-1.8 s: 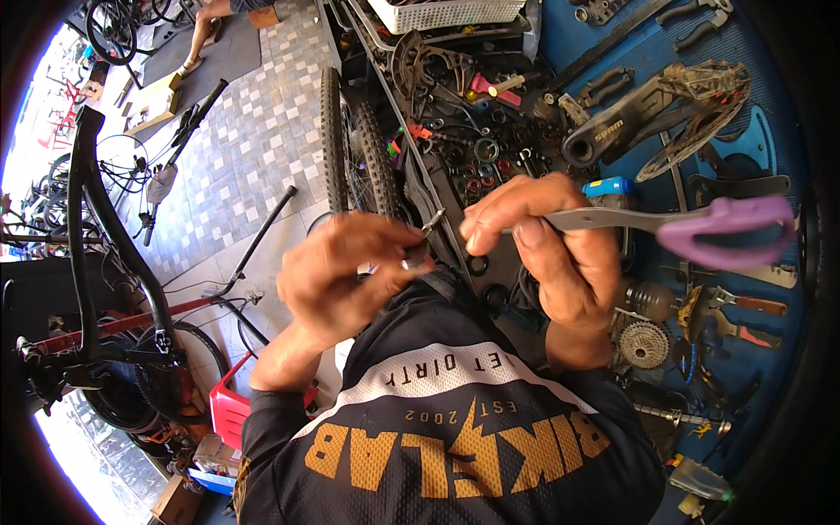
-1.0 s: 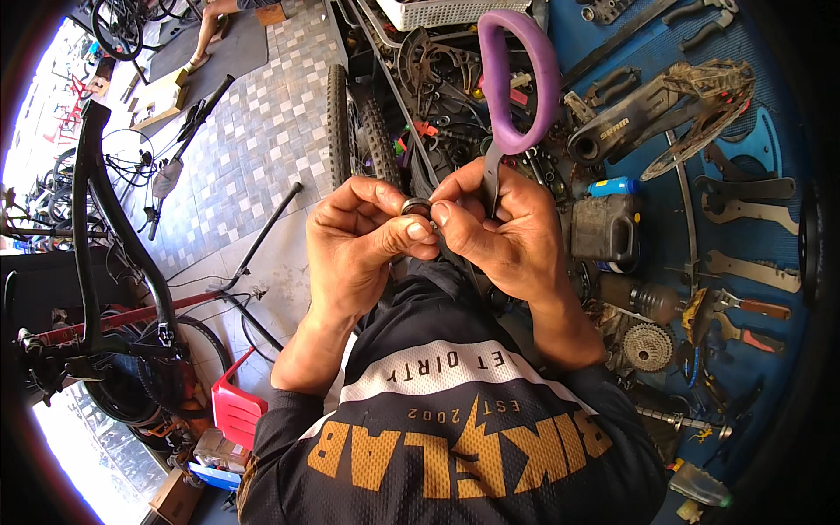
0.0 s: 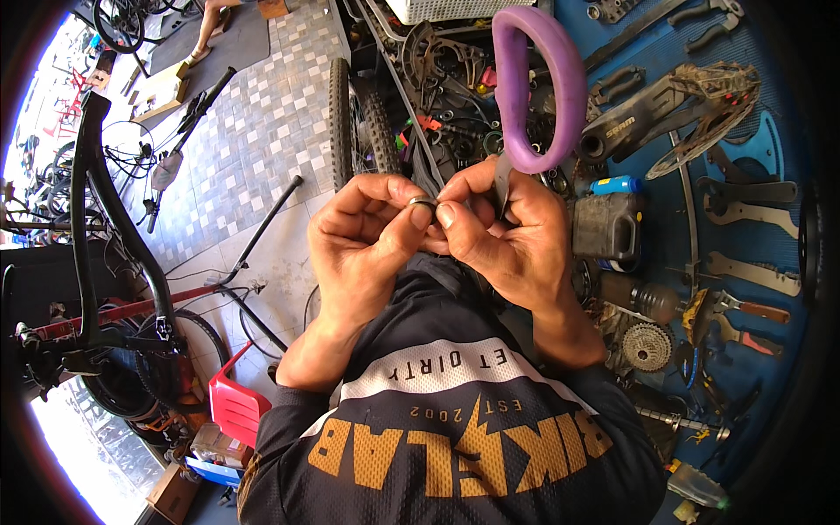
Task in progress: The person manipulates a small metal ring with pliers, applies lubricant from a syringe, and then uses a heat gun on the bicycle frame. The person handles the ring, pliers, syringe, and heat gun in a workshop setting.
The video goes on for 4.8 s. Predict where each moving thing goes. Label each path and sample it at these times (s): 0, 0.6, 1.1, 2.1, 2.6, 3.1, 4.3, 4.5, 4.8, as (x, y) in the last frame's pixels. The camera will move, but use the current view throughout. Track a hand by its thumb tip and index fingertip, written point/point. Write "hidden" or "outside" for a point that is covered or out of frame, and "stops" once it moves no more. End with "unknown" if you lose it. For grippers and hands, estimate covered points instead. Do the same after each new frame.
small metal bearing ring: (423, 205) (421, 202) (441, 242) (453, 297) stops
purple-handled scissor blade: (509, 157) (514, 145) (643, 166) (673, 216) (675, 247) (673, 254) (695, 254) (704, 184) (673, 206)
left hand: (415, 215)/(410, 193) (411, 201)/(407, 187) (434, 255)/(425, 235) (437, 307)/(426, 316) (436, 309)/(421, 319) (433, 310)/(425, 322) (434, 311)/(422, 322) stops
right hand: (444, 212)/(448, 203) (445, 207)/(443, 191) (606, 187)/(517, 174) (554, 307)/(565, 253) (518, 325)/(526, 299) (512, 339)/(523, 304) (554, 327)/(561, 297) (605, 242)/(591, 225) (583, 220)/(544, 224)

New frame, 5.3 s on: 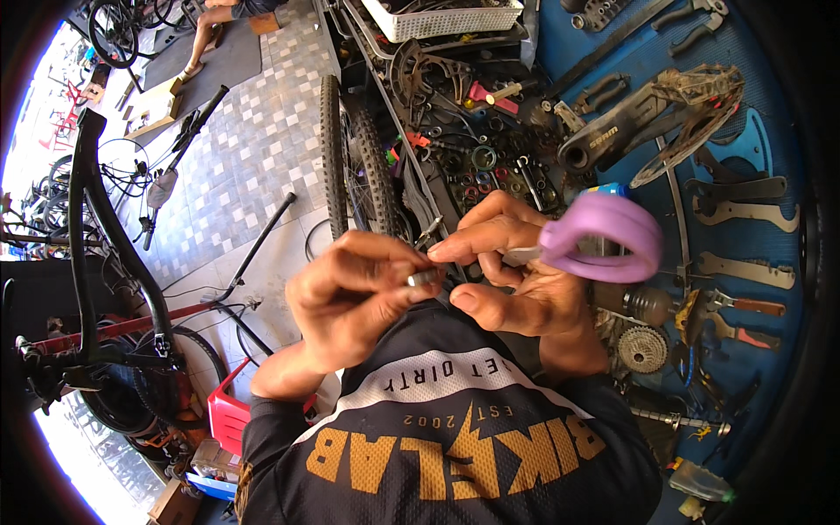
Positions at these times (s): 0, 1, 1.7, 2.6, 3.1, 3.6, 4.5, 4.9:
small metal bearing ring: (425, 278) (434, 254) (423, 242) (420, 236) (419, 235) (419, 233) (420, 235) (409, 222)
purple-handled scissor blade: (545, 251) (511, 206) (493, 207) (536, 131) (509, 132) (495, 143) (495, 142) (509, 139)
left hand: (417, 293)/(400, 285) (428, 275)/(411, 261) (420, 253)/(407, 238) (419, 250)/(406, 225) (420, 251)/(404, 225) (416, 247)/(406, 223) (417, 242)/(412, 222) (406, 222)/(401, 203)
right hand: (460, 300)/(448, 252) (447, 259)/(457, 234) (439, 249)/(448, 232) (507, 141)/(488, 136) (463, 162)/(455, 150) (457, 172)/(445, 158) (460, 170)/(448, 157) (466, 165)/(458, 150)

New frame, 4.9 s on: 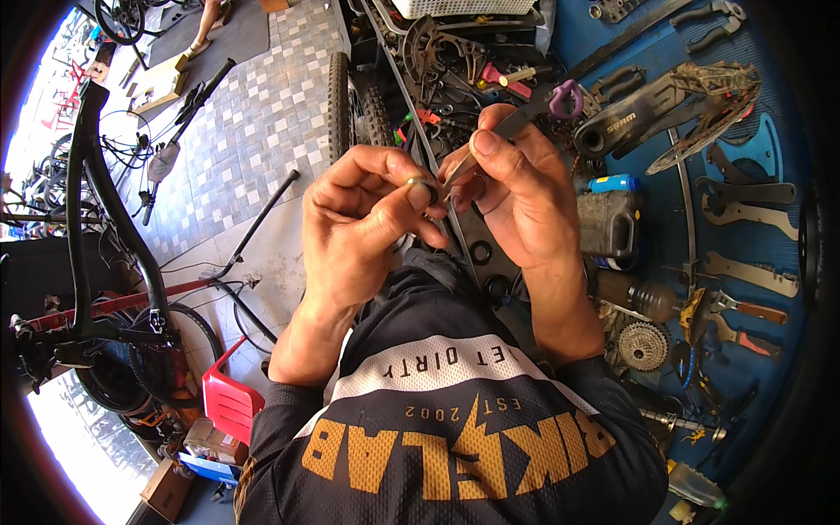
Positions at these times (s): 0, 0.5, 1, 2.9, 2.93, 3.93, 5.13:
purple-handled scissor blade: (530, 112) (521, 114) (514, 116) (499, 105) (497, 106) (478, 92) (482, 105)
left hand: (419, 190)/(415, 170) (413, 184)/(411, 167) (413, 183)/(408, 167) (416, 196)/(408, 175) (415, 196)/(407, 176) (382, 172)/(415, 177) (404, 175)/(396, 185)
right hand: (485, 134)/(476, 120) (481, 131)/(473, 121) (473, 129)/(467, 121) (442, 188)/(441, 173) (441, 188)/(442, 174) (444, 177)/(444, 175) (451, 177)/(437, 185)

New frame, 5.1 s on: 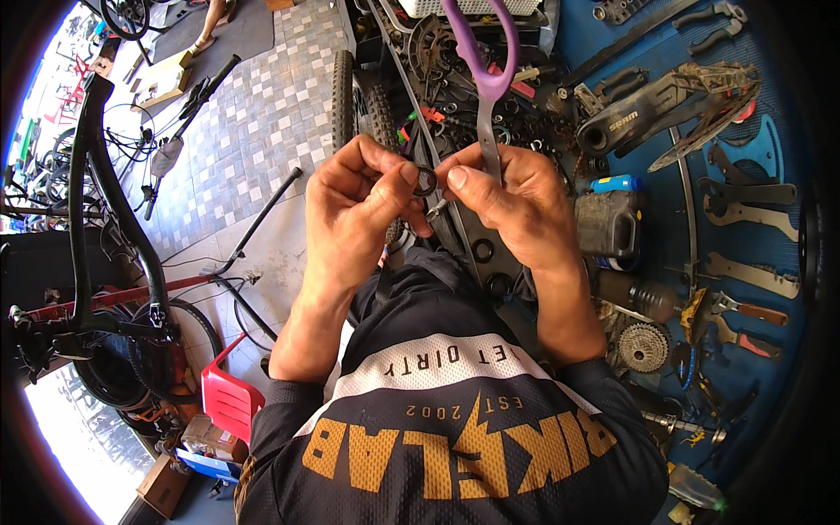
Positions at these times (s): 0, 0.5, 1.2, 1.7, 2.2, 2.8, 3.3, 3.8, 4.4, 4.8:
small metal bearing ring: (423, 181) (439, 179) (438, 174) (433, 178) (434, 169) (437, 172) (420, 179) (436, 181) (424, 197) (418, 206)
purple-handled scissor blade: (487, 100) (510, 91) (532, 118) (527, 129) (523, 93) (523, 88) (513, 103) (467, 125) (433, 228) (474, 218)
left hand: (409, 167)/(400, 177) (394, 166)/(423, 166) (423, 184)/(428, 167) (428, 180)/(428, 168) (419, 179)/(430, 158) (407, 182)/(427, 166) (391, 156)/(417, 168) (421, 185)/(427, 182) (403, 234)/(413, 230) (395, 232)/(398, 243)
right hand: (455, 169)/(442, 178) (451, 176)/(457, 185) (449, 191)/(459, 184) (444, 197)/(454, 187) (457, 179)/(450, 180) (463, 175)/(451, 180) (460, 169)/(454, 163) (447, 198)/(450, 160) (416, 252)/(419, 224) (471, 246)/(482, 234)

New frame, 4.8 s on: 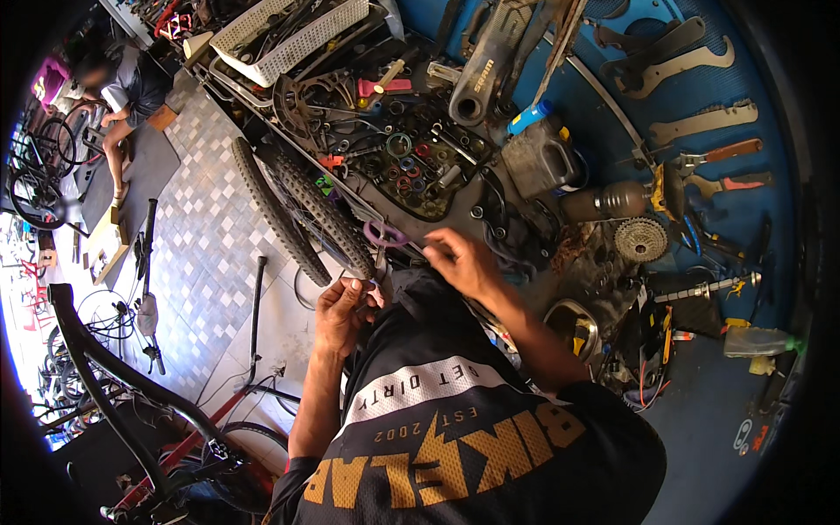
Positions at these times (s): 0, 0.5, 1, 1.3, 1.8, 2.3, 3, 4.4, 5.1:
small metal bearing ring: (358, 254) (360, 261) (368, 235) (381, 229) (373, 216) (377, 221) (405, 233) (395, 257) (379, 245)
purple-handled scissor blade: (404, 241) (452, 239) (435, 225) stops
left hand: (355, 282)/(364, 289) (354, 262)/(358, 252) (362, 236)/(373, 221) (374, 227)/(383, 214) (367, 219)/(371, 207) (371, 229)/(371, 217) (386, 246)/(381, 228) (380, 264)/(389, 260) (363, 248)/(371, 247)
right hand: (427, 254)/(431, 237) (473, 239)/(478, 234) (433, 212)/(428, 205) (412, 216)/(413, 204) (386, 227)/(389, 213) (393, 225)/(394, 208) (420, 240)/(424, 239) (405, 269)/(403, 263) (463, 288)/(465, 269)

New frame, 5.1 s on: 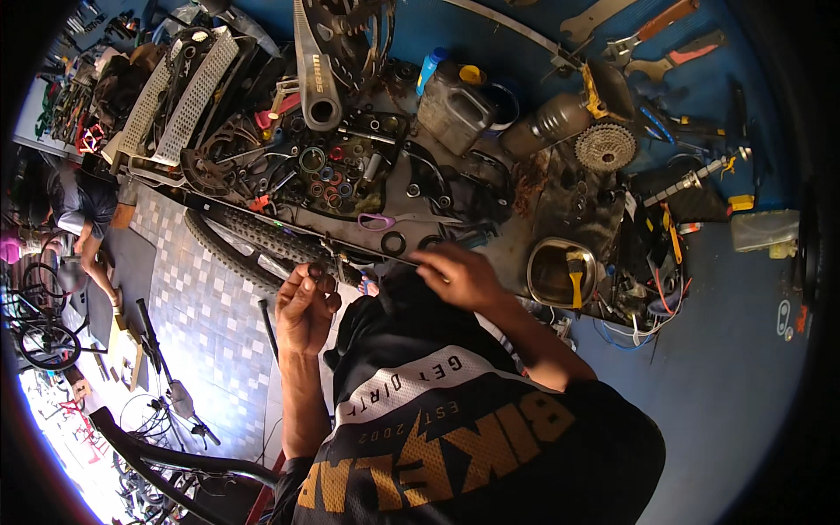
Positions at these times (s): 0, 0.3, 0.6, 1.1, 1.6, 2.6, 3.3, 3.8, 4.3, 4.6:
small metal bearing ring: (316, 272) (320, 273) (294, 272) (267, 276) (291, 296) (289, 284) (290, 287) (307, 284) (302, 283) (296, 289)
syringe of blue grease: hidden (458, 250) (418, 210) (322, 226) (326, 267) (286, 287) (276, 305) (267, 309) (282, 329) (285, 301)
left hand: (302, 281)/(311, 276) (307, 281)/(315, 274) (291, 290)/(296, 277) (262, 296)/(270, 278) (285, 317)/(292, 298) (286, 307)/(291, 289) (288, 310)/(293, 292) (302, 305)/(303, 286) (299, 305)/(298, 289) (286, 310)/(297, 294)
right hand: (424, 273)/(418, 255) (469, 253)/(464, 236) (436, 225)/(427, 197) (323, 215)/(328, 180) (415, 80)/(332, 211) (302, 118)/(229, 204) (282, 200)/(251, 231) (274, 230)/(255, 243) (288, 254)/(281, 268) (298, 194)/(280, 235)

